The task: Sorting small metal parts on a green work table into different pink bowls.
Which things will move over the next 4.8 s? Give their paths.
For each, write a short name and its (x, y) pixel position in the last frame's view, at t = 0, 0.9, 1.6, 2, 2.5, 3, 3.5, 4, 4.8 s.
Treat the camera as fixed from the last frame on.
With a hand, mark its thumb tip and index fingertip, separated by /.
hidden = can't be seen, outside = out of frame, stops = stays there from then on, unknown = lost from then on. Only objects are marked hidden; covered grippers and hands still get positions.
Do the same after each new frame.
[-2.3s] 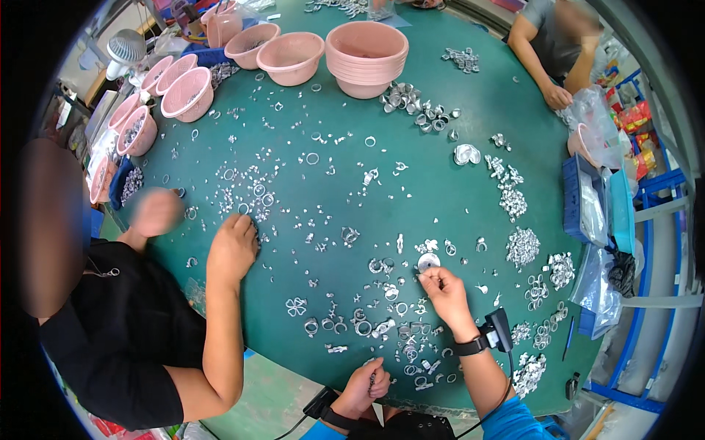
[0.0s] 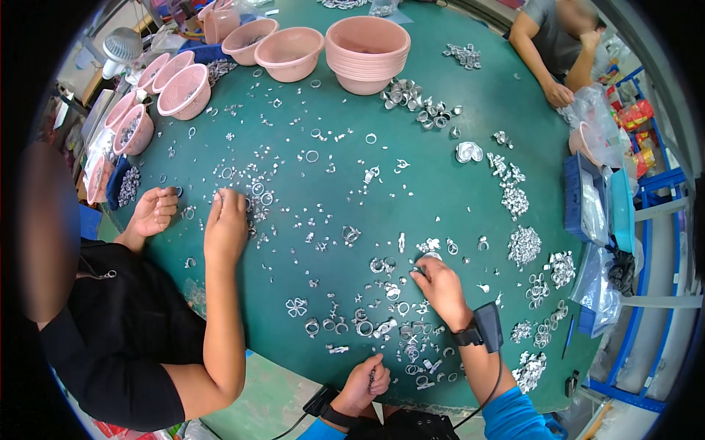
bunch of small metal parts: (371, 377) (369, 375) (364, 375) (362, 374) (358, 373) (355, 376) (356, 375) (337, 377) (327, 375)
left hand: (377, 355)/(372, 378) (375, 354)/(370, 377) (368, 353)/(364, 377) (366, 352)/(362, 375) (361, 352)/(358, 377) (357, 355)/(356, 380) (361, 353)/(357, 378) (344, 356)/(338, 379) (331, 354)/(327, 377)
right hand: (418, 272)/(424, 267) (420, 282)/(422, 280) (400, 241)/(401, 242) (381, 242)/(387, 240) (352, 239)/(347, 236) (367, 245)/(368, 245) (349, 243)/(356, 238) (346, 241)/(350, 240) (340, 233)/(341, 234)

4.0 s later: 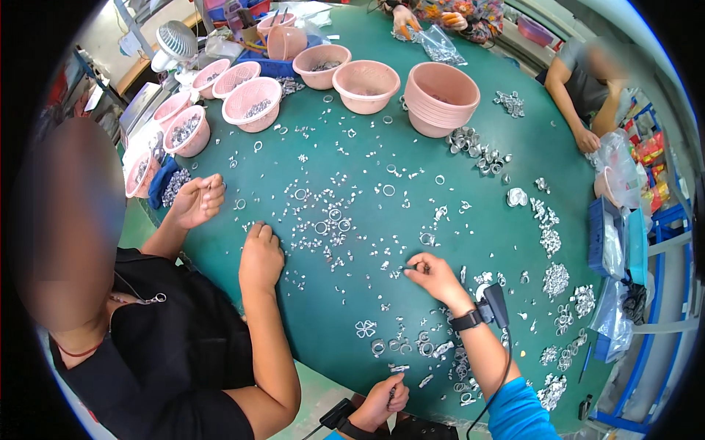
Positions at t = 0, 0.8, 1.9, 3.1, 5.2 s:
bunch of small metal parts: (391, 394) (381, 392) (373, 391) (372, 388) (368, 385)
handful of tiny silver pieces: hidden (417, 261) (415, 246) (417, 253) (411, 255)
left hand: (399, 374)/(392, 396) (386, 373)/(382, 394) (377, 372)/(372, 393) (376, 369)/(373, 390) (373, 365)/(369, 387)
right hand: (410, 270)/(413, 269) (407, 263)/(407, 264) (405, 247)/(409, 247) (412, 244)/(408, 242) (398, 254)/(399, 257)

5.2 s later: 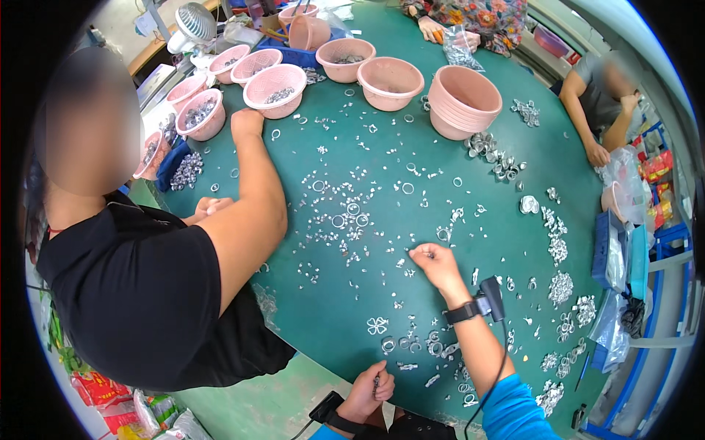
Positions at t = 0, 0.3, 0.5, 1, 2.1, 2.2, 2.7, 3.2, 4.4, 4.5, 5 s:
bunch of small metal parts: (376, 383) (376, 382) (370, 382) (368, 380) (368, 378) (368, 378) (385, 367) (404, 353) (412, 353) (398, 361) (387, 375)
handful of tiny silver pieces: (427, 254) (432, 253) (419, 251) (436, 243) (433, 243) (430, 239) (411, 239) (406, 360) (412, 353) (398, 361) hidden
right hand: (414, 253)/(415, 255) (423, 241)/(424, 245) (407, 249)/(413, 252) (427, 234)/(425, 236) (422, 227)/(420, 228) (427, 223)/(424, 225) (400, 240)/(405, 240) (402, 377)/(401, 369) (422, 379)/(411, 370) (427, 340)/(425, 337) (396, 278)/(396, 275)

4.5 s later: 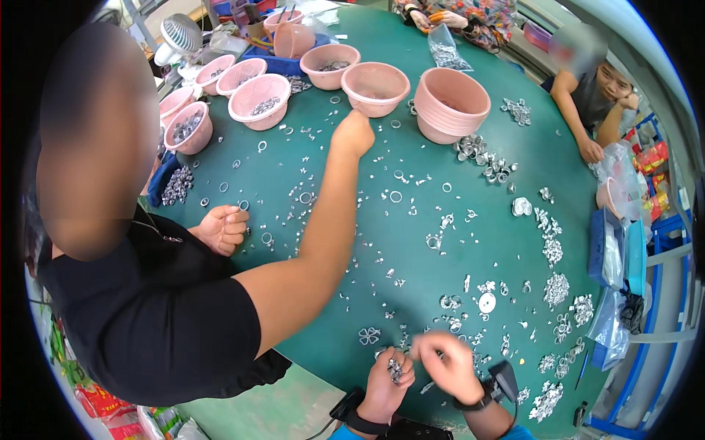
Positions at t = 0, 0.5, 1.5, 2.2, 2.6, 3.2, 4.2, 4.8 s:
bunch of small metal parts: (394, 370) (383, 383) (367, 387) (369, 386) (367, 387) (364, 387) stops
handful of tiny silver pieces: hidden hidden hidden (407, 267) (399, 261) (399, 249) hidden (393, 261)
left hand: (388, 349)/(396, 363) (382, 359)/(385, 382) (369, 364)/(370, 385) (369, 363)/(369, 384) (367, 364)/(369, 384) (365, 365)/(366, 385) stops
right hand: (421, 350)/(418, 347) (390, 287)/(391, 284) (369, 301)/(368, 297) (407, 260)/(405, 258) (388, 260)/(392, 258) (390, 248)/(394, 251) (387, 234)/(385, 234) (388, 248)/(388, 250)

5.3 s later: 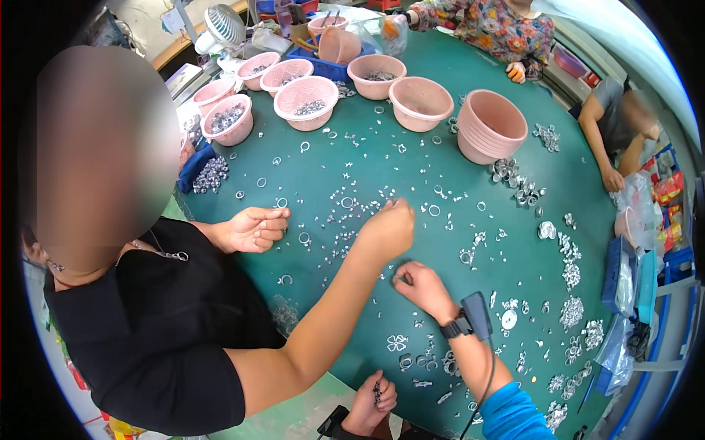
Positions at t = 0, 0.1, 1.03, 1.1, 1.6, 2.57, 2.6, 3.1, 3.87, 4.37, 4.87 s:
handful of tiny silver pieces: (407, 279) (412, 292) (399, 273) (392, 272) (422, 282) (407, 275) (407, 275) (404, 281) (414, 272) (408, 272) hidden
right hand: (398, 283)/(401, 276) (404, 293)/(407, 287) (390, 276)/(392, 271) (386, 275)/(389, 269) (414, 272)/(410, 274) (400, 267)/(399, 270) (398, 269)/(398, 271) (392, 279)/(391, 278) (414, 258)/(409, 261) (391, 275)/(394, 276) (374, 281)/(383, 276)

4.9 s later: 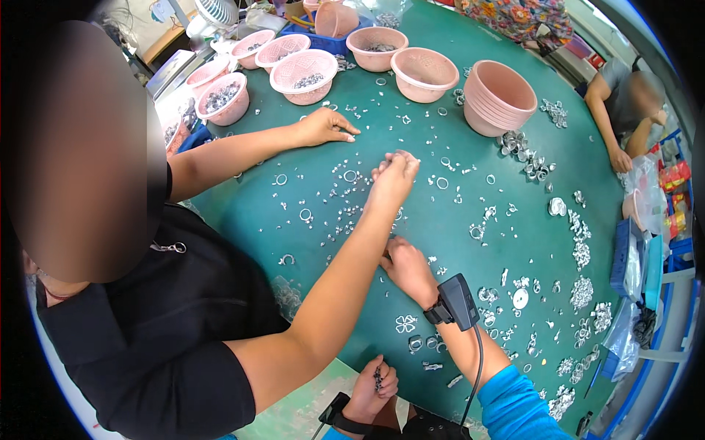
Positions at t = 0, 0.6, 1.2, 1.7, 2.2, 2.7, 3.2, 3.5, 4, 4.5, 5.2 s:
bunch of small metal parts: (378, 378) (381, 377) (379, 376) (378, 376) (386, 377) (411, 373) (417, 367) (418, 364) (433, 359) (416, 364) (406, 368)
handful of tiny silver pieces: hidden hidden (435, 272) (453, 282) (471, 293) (506, 237) (526, 246) (518, 243) (505, 239) (491, 234) (499, 239)
left hand: (378, 356)/(379, 376) (380, 355)/(382, 375) (381, 353)/(380, 374) (380, 353)/(379, 373) (388, 353)/(387, 374) (414, 349)/(415, 370) (421, 345)/(420, 365) (428, 344)/(425, 364) (444, 298)/(439, 319) (420, 341)/(420, 361) (409, 345)/(410, 365)
right hand: (379, 259)/(388, 253) (386, 261)/(392, 251) (433, 262)/(429, 260) (410, 260)/(414, 251) (474, 279)/(471, 280) (502, 235)/(505, 233) (524, 235)/(522, 237) (518, 238)/(518, 241) (530, 223)/(531, 227) (483, 232)/(481, 231) (497, 224)/(494, 224)

